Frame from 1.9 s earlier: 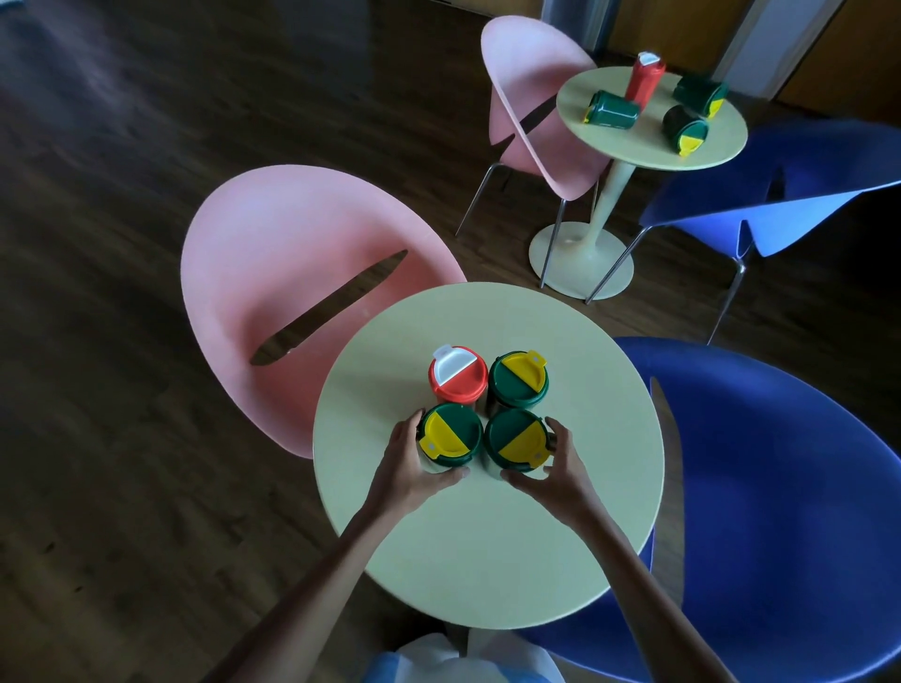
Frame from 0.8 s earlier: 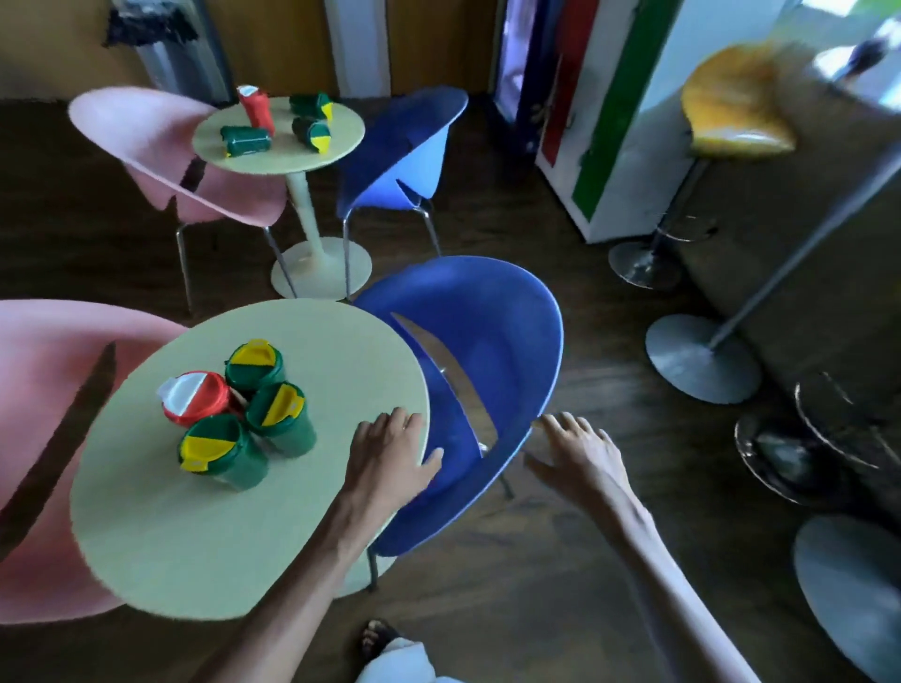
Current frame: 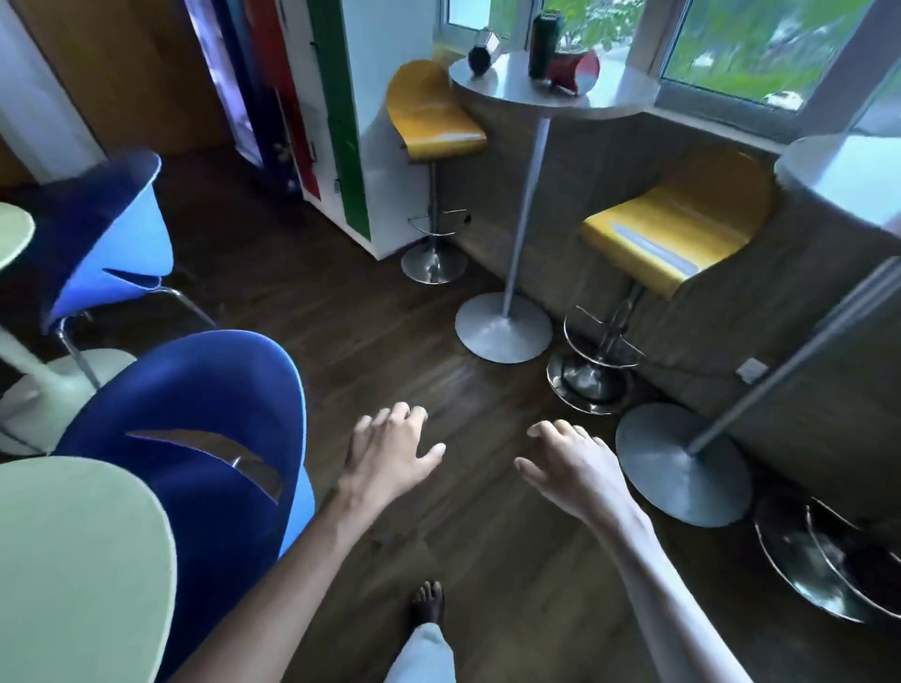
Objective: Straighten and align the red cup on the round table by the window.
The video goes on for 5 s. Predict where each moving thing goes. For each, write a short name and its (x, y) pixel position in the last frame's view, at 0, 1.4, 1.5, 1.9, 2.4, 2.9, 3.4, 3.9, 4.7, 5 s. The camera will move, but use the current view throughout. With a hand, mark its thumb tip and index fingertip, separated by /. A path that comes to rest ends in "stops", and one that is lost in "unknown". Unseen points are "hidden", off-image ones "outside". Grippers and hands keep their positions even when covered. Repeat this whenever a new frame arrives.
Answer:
red cup with white lid flap: (573, 72) (573, 72) (573, 72) (574, 75) (593, 29) (605, 44) (604, 53) stops
red cup with white lid flap: (483, 52) (483, 52) (483, 52) (483, 52) (483, 52) (483, 52) (483, 52) (483, 52) (482, 46) (486, 26)
left hand: (444, 441)/(424, 415) (556, 90)/(549, 80) (558, 75)/(554, 58) (569, 85)/(583, 48) (590, 34)/(589, 4) (606, 23)/(603, 11) (603, 30)/(598, 24) (515, 27)/(512, 25) (486, 41)/(472, 50) (484, 48)/(473, 34)
right hand: (513, 457)/(527, 427) (594, 97)/(600, 90) (597, 78)/(605, 67) (586, 77)/(596, 59) (609, 23)/(614, 20) (613, 41)/(626, 20) (610, 46)/(624, 36) (547, 32)/(551, 28) (488, 23)/(486, 49) (493, 6)/(494, 8)

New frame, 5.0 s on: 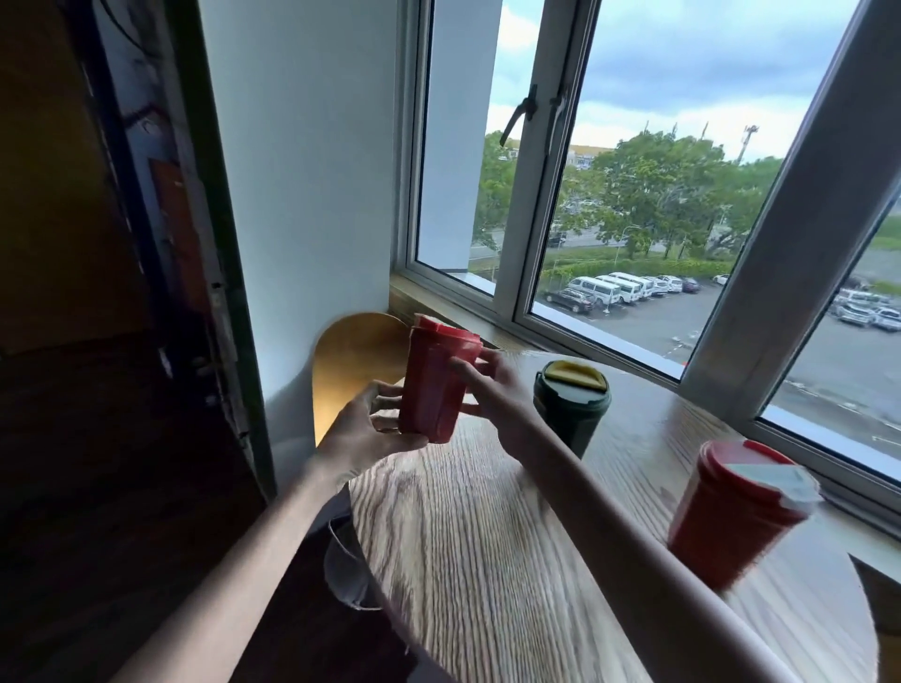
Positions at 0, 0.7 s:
red cup with white lid flap: (438, 380) (495, 480)
left hand: (427, 444)/(407, 399) (484, 548)/(466, 478)
right hand: (451, 362)/(456, 356) (516, 500)/(528, 439)

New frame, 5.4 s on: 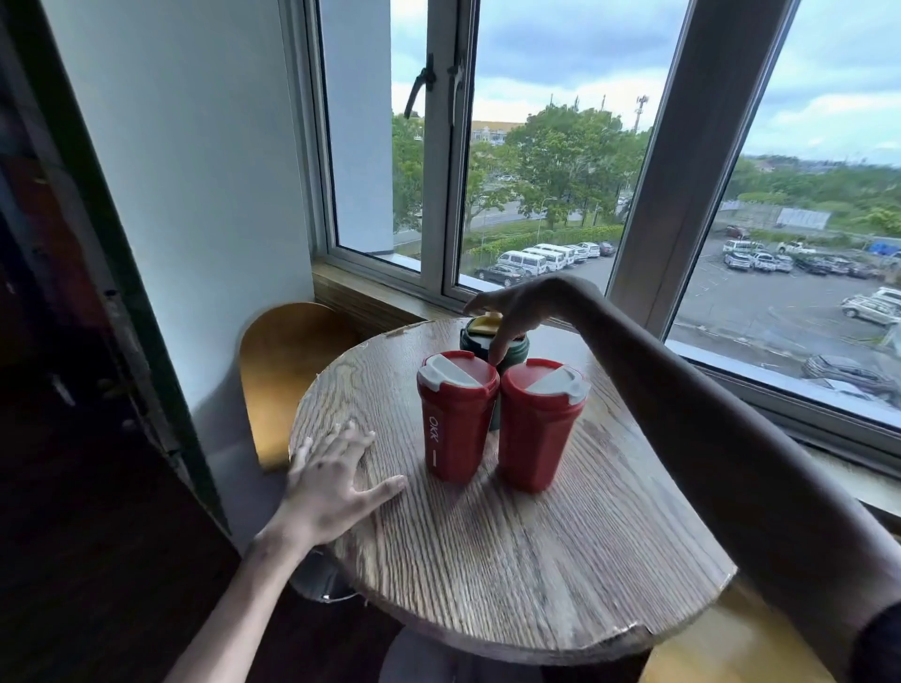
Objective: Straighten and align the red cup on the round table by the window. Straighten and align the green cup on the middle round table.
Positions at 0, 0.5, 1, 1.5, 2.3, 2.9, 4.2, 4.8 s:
red cup with white lid flap: (538, 424) (538, 424) (538, 424) (538, 424) (540, 423) (552, 438) hidden hidden
red cup with white lid flap: (456, 415) (456, 415) (456, 415) (456, 415) (458, 413) (469, 430) hidden hidden

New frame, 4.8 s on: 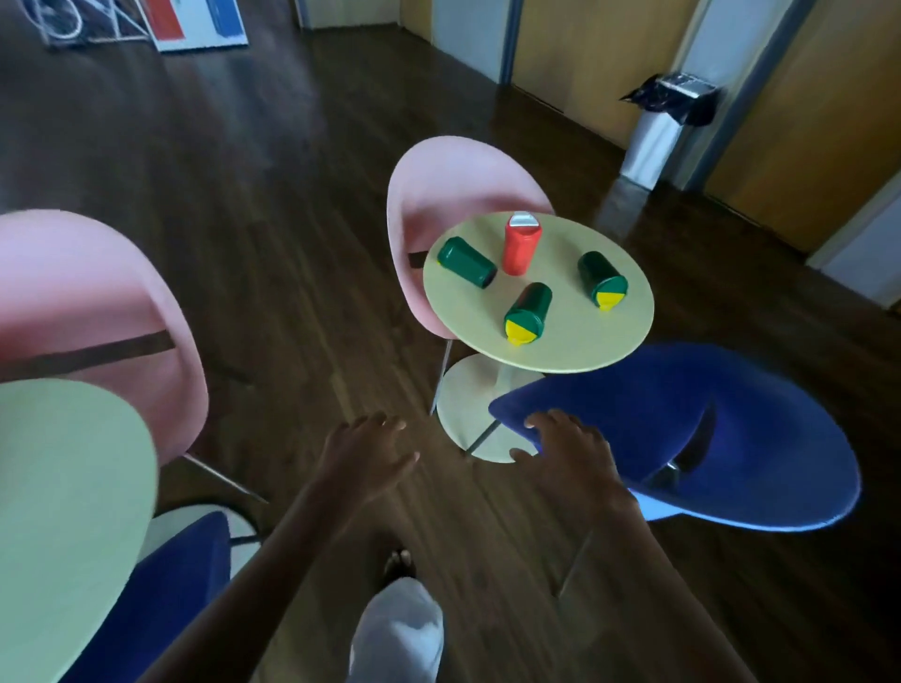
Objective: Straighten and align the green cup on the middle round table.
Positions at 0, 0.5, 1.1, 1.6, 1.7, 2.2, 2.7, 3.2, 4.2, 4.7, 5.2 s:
green cup with yellow lid flap: (467, 262) (467, 262) (467, 256) (463, 231) stops
green cup with yellow lid flap: (528, 313) (528, 313) (528, 313) (528, 313) (528, 313) (528, 313) (528, 313) (528, 313) (545, 283) (546, 281) (547, 274)
left hand: (418, 447)/(405, 416) (426, 314)/(419, 302) (464, 249)/(439, 262) (459, 227)/(446, 225) (455, 222)/(447, 215) (451, 237)/(452, 217) (455, 247)/(455, 231) (467, 280)/(467, 273) (531, 277)/(537, 264) (538, 265)/(541, 258) (539, 259)/(542, 256)
right hand: (515, 448)/(528, 419) (484, 305)/(498, 296) (481, 268)/(495, 259) (467, 257)/(482, 247) (467, 252)/(483, 241) (463, 270)/(473, 250) (468, 272)/(477, 258) (515, 270)/(517, 261) (557, 292)/(562, 272) (556, 286)/(564, 276) (560, 280)/(570, 275)

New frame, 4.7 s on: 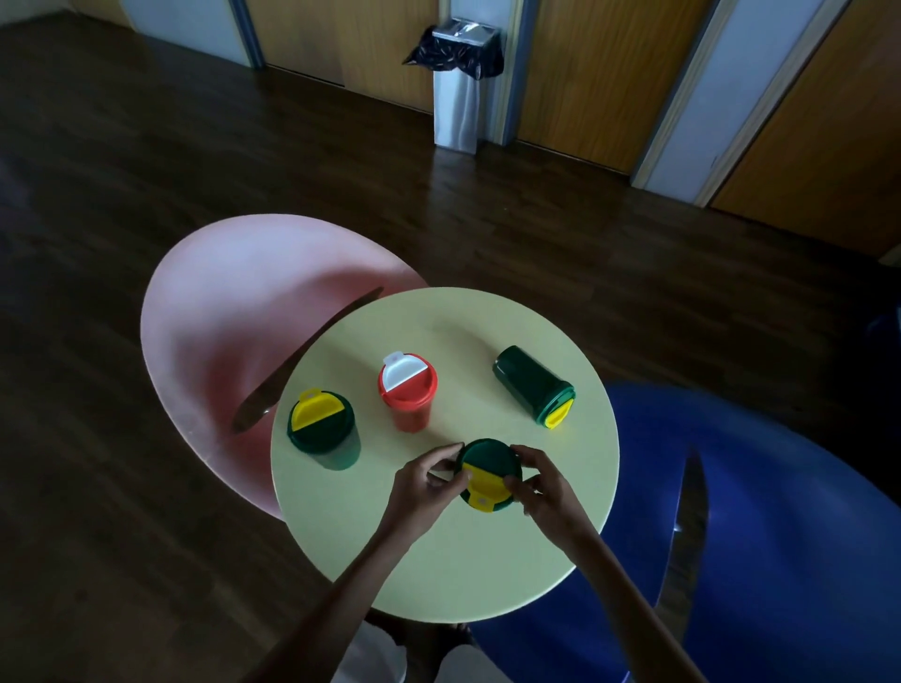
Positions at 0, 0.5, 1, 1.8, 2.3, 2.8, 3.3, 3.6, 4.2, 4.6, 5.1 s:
green cup with yellow lid flap: (487, 473) (482, 460) (484, 457) (484, 457) (484, 457) (484, 457) (484, 457) (484, 457) (478, 457) (468, 464) (469, 463)
green cup with yellow lid flap: (534, 386) (534, 386) (532, 382) (542, 394) (585, 337) (565, 385) stops
left hand: (470, 472)/(464, 445) (465, 452)/(461, 431) (505, 372)/(513, 345) (517, 381)/(535, 349) (562, 358)/(558, 328) (539, 406)/(541, 377) (540, 410)/(539, 387) (526, 386)/(523, 371) (329, 446)/(326, 384) (342, 455)/(313, 404) (320, 475)/(317, 410)
right hand: (507, 478)/(508, 450) (506, 466)/(513, 439) (557, 413)/(566, 397) (546, 409)/(581, 371) (588, 340)/(610, 320) (563, 398)/(585, 360) (561, 414)/(590, 377) (564, 433)/(579, 424) (446, 470)/(504, 423) (452, 491)/(493, 417) (441, 488)/(498, 433)

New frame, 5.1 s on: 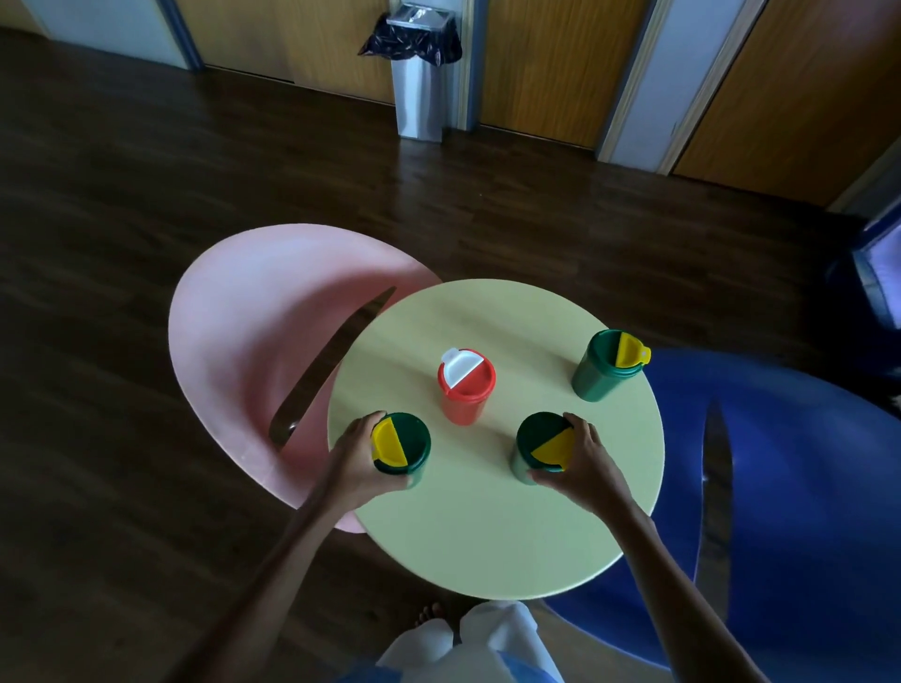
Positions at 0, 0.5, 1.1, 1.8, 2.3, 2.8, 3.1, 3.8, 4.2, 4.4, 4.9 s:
green cup with yellow lid flap: (401, 446) (469, 433) (465, 434) (476, 433) stops
green cup with yellow lid flap: (608, 363) (608, 363) (608, 363) (608, 363) (608, 363) (604, 363) (598, 362) (525, 362) (526, 364) (524, 363) (533, 355)
red cup with white lid flap: (466, 384) (466, 384) (466, 384) (466, 384) (466, 384) (473, 374) (474, 375) (484, 357) (483, 357) (481, 355) (478, 350)
left hand: (416, 479)/(389, 417) (487, 463)/(462, 408) (484, 467)/(448, 411) (494, 466)/(460, 409) (495, 456)/(452, 401) (492, 389)/(459, 342) (495, 398)/(463, 348) (499, 376)/(478, 326) (501, 374)/(476, 324) (501, 370)/(471, 323) (478, 397)/(456, 367)
right hand: (527, 474)/(566, 414) (513, 468)/(547, 409) (513, 468)/(552, 405) (522, 462)/(559, 405) (524, 461)/(563, 406) (591, 360)/(644, 329) (587, 372)/(622, 333) (532, 384)/(526, 325) (537, 387)/(522, 329) (537, 387)/(520, 329) (537, 408)/(568, 368)

